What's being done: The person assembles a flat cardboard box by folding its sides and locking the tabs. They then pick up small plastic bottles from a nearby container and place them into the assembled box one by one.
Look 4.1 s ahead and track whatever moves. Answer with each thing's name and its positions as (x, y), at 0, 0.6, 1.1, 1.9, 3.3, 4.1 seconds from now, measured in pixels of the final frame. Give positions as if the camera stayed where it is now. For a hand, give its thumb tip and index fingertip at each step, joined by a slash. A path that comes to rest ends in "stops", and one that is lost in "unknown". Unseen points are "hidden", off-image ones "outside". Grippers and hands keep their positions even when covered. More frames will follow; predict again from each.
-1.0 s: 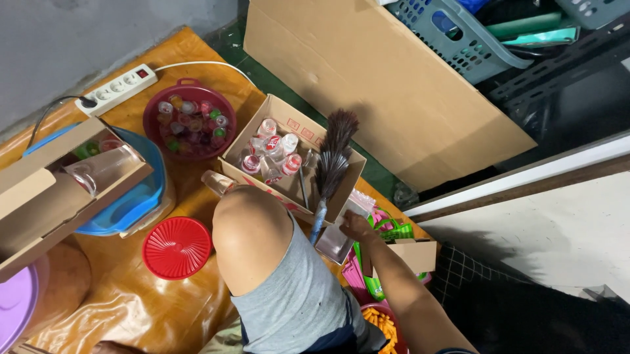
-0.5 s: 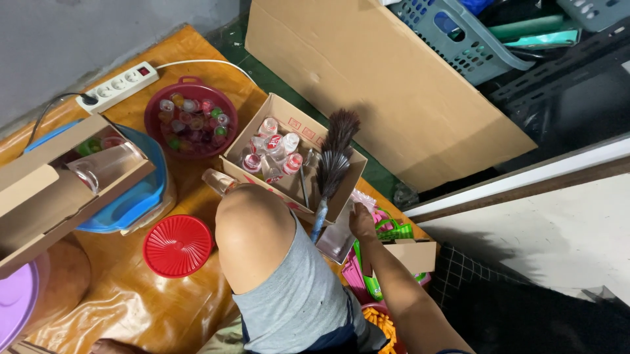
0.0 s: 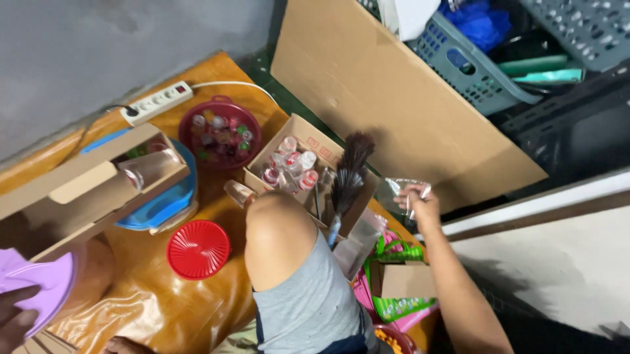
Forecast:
small clear plastic zip bag: (404, 195) (120, 263) (54, 248) (89, 263) (135, 259) (137, 254)
left hand: (36, 311)/(41, 284) (116, 272)/(107, 240) (26, 257)/(30, 275) (58, 252)/(69, 260) (126, 267)/(119, 260) (116, 266)/(111, 259)
right hand: (408, 189)/(407, 187) (112, 246)/(114, 234) (81, 203)/(80, 205) (101, 222)/(101, 227) (152, 273)/(152, 261) (154, 246)/(146, 237)

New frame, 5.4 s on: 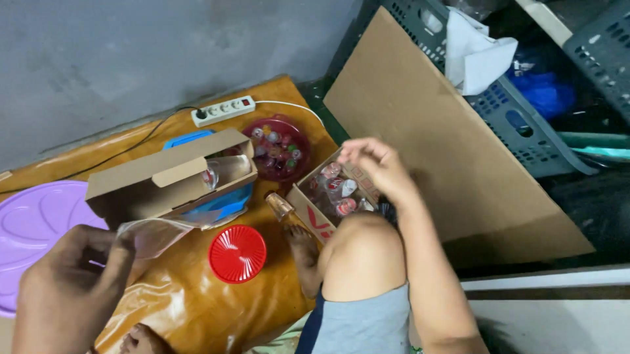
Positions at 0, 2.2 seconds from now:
small clear plastic zip bag: (157, 237) (165, 248)
left hand: (124, 241)/(121, 255) (114, 254)/(104, 266)
right hand: (353, 155)/(344, 149) (334, 238)/(338, 233)

